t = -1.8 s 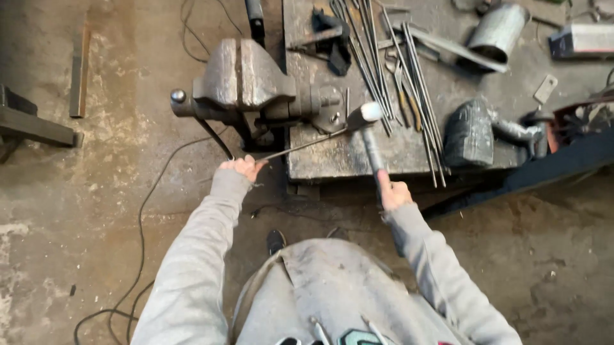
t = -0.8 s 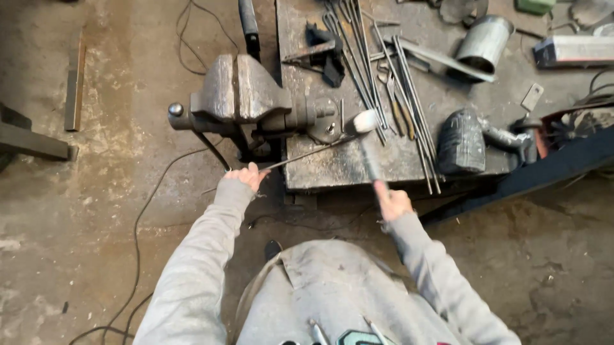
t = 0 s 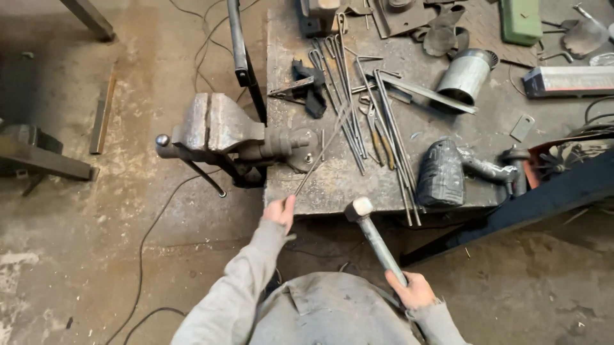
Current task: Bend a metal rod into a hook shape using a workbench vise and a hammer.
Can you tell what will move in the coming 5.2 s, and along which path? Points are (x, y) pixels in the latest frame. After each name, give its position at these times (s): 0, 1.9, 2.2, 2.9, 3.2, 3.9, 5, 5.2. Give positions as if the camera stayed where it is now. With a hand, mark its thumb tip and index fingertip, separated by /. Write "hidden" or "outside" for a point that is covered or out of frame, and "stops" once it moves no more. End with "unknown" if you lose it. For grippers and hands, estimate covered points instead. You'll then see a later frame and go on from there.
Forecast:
small sledge hammer with grey handle: (377, 243) hidden hidden (390, 304) (399, 267) (383, 196) (352, 197) (409, 177)
thin steel rod with bent end: hidden (297, 198) (262, 207) (252, 191) stops
left hand: (292, 195)/(290, 198) (271, 217)/(261, 213) (237, 223)/(227, 219) (227, 199)/(221, 196) (229, 200)/(220, 200) stops

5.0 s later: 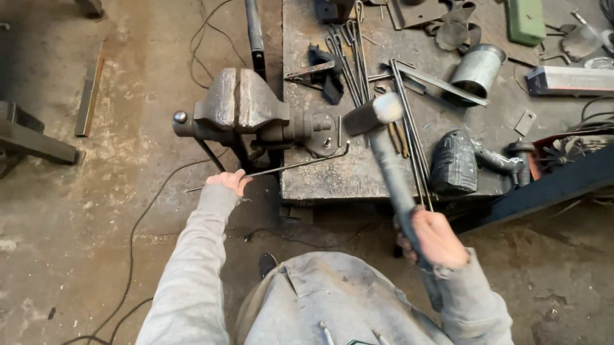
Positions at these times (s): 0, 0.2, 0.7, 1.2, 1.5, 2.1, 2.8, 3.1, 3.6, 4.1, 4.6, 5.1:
small sledge hammer with grey handle: (390, 172) (458, 152) (391, 194) (387, 198) (387, 200) (386, 200) (389, 202) (386, 195) (354, 208) (359, 178) (344, 168) (373, 102)
thin steel rod with bent end: (273, 171) (273, 171) (271, 171) (268, 180) (267, 198) (239, 154) (255, 148) (257, 143) (251, 144) stops
left hand: (250, 179)/(240, 179) (249, 179)/(240, 180) (244, 181)/(233, 182) (247, 192)/(242, 186) (245, 213)/(235, 207) (239, 197)/(238, 198) (258, 157)/(263, 158) (260, 153)/(262, 153) (248, 156)/(244, 151) (249, 154)/(250, 154) stops
right hand: (415, 207)/(400, 227) (471, 198)/(438, 217) (395, 210)/(394, 231) (384, 225)/(394, 238) (382, 226)/(393, 239) (375, 223)/(387, 236) (381, 216)/(389, 228) (380, 218)/(389, 230) (354, 235)/(363, 245) (354, 211)/(355, 221) (349, 197)/(353, 210) (378, 134)/(359, 157)

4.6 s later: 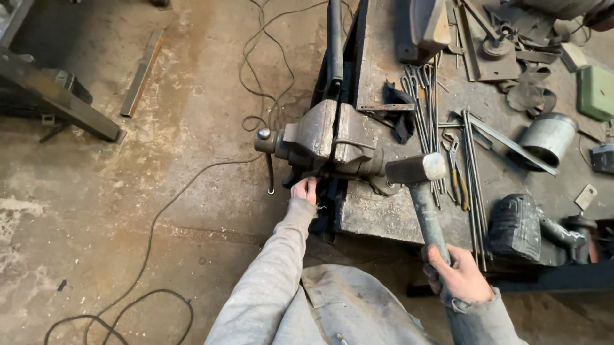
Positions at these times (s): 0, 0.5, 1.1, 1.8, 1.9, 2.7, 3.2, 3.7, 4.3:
small sledge hammer with grey handle: (427, 217) (495, 169) (523, 188) (434, 239) (434, 250) (444, 271) (444, 272) (451, 279) (453, 285)
thin steel rod with bent end: (320, 171) (316, 168) (317, 167) (317, 173) (316, 172) (340, 211) (333, 216) (348, 215) (346, 200)
left hand: (314, 176)/(314, 177) (312, 174)/(310, 178) (313, 174)/(309, 176) (312, 180)/(309, 189) (314, 185)/(312, 192) (331, 215)/(330, 235) (324, 224)/(317, 227) (340, 220)/(337, 200) (330, 205)/(323, 202)
right hand: (431, 248)/(429, 261) (498, 204)/(462, 217) (542, 197)/(489, 224) (440, 242)/(426, 268) (439, 258)/(428, 282) (440, 287)/(443, 306) (439, 288)/(442, 307) (449, 295)/(447, 309) (454, 313)/(447, 314)

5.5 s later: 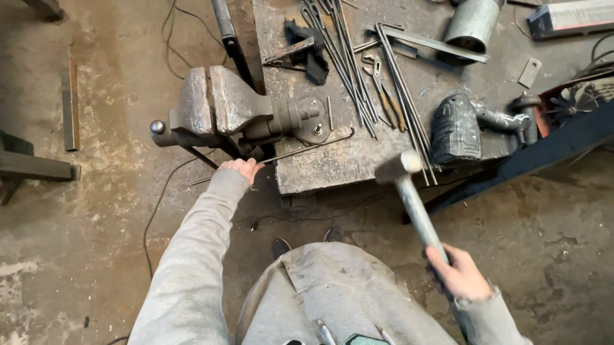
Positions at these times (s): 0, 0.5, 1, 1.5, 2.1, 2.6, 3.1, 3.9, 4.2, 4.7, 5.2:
small sledge hammer with grey handle: (419, 218) (433, 134) (394, 152) (425, 157) (401, 152) (425, 139) (414, 141) (427, 140) (365, 164) (372, 187) (374, 153)
thin steel rod with bent end: (278, 158) (277, 161) (277, 158) (270, 160) (263, 163) (260, 160) (260, 161) stops
left hand: (261, 167)/(251, 167) (261, 168)/(250, 167) (261, 165)/(249, 168) (256, 163)/(242, 170) (251, 167)/(234, 175) (250, 167)/(232, 172) (249, 165)/(232, 173) (245, 167)/(228, 174) stops
right hand: (428, 250)/(427, 261) (422, 175)/(421, 195) (405, 187)/(404, 205) (432, 193)/(428, 211) (397, 193)/(396, 206) (416, 182)/(413, 201) (420, 174)/(415, 196) (431, 183)/(426, 200) (372, 192)/(376, 197) (386, 214)/(390, 231) (380, 181)/(381, 187)

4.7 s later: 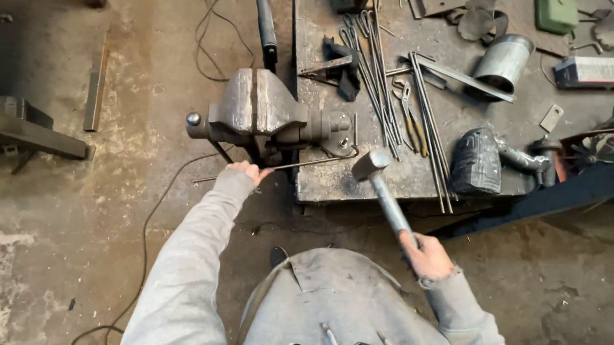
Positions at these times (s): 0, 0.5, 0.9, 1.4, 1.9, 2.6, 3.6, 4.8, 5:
small sledge hammer with grey handle: (390, 206) (399, 173) (405, 202) (481, 163) (378, 206) (433, 171) (410, 196) (482, 160) (411, 183)
right hand: (402, 234)/(403, 252) (402, 200)/(402, 207) (404, 221)/(407, 237) (453, 217)/(457, 218) (380, 240)/(395, 237) (421, 207)/(423, 209) (407, 228)/(411, 241) (473, 206)/(451, 224) (405, 204)/(402, 223)

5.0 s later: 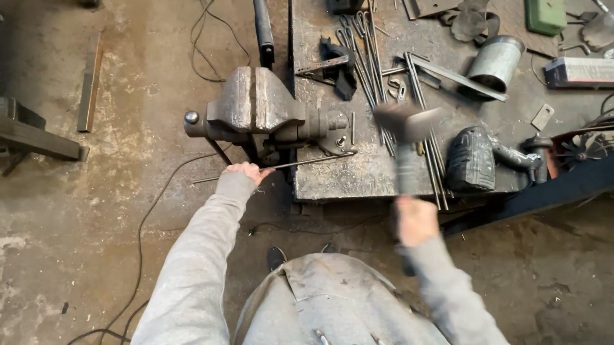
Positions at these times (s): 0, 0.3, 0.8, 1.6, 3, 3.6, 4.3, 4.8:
small sledge hammer with grey handle: (407, 172) (432, 194) (501, 155) (505, 138) (416, 179) (401, 177) (459, 160) (401, 169)
thin steel rod with bent end: (277, 167) (278, 160) (283, 156) (281, 156) (282, 166) (285, 170) (280, 164) (281, 158)
left hand: (271, 167)/(251, 169) (270, 165)/(251, 167) (277, 160)/(258, 163) (275, 160)/(258, 163) (273, 173)/(263, 174) (275, 172)/(261, 173) (270, 171)/(257, 168) (269, 171)/(256, 169)
right hand: (401, 194)/(397, 213) (428, 204)/(422, 227) (475, 189)/(457, 208) (478, 182)/(459, 196) (421, 207)/(416, 228) (400, 198)/(400, 216) (464, 195)/(446, 213) (402, 188)/(398, 212)

